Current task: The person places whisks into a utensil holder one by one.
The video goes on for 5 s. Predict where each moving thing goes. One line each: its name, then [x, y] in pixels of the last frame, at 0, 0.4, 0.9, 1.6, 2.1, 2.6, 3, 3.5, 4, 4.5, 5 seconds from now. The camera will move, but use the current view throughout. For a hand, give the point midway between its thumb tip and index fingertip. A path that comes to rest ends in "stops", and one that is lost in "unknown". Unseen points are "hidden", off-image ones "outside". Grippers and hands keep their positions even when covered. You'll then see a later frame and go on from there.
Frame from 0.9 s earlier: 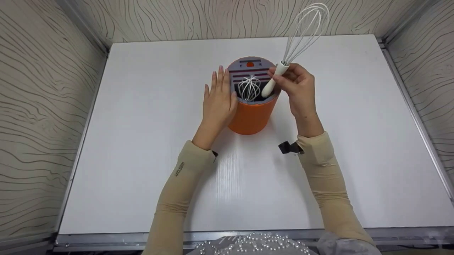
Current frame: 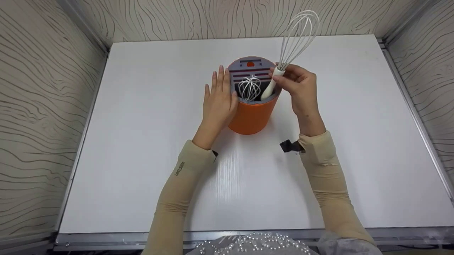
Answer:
white wire whisk: [287, 57] [287, 64] [286, 67] [284, 70] [281, 72] [280, 74] [278, 74] [278, 74] [277, 75] [276, 76] [275, 78]

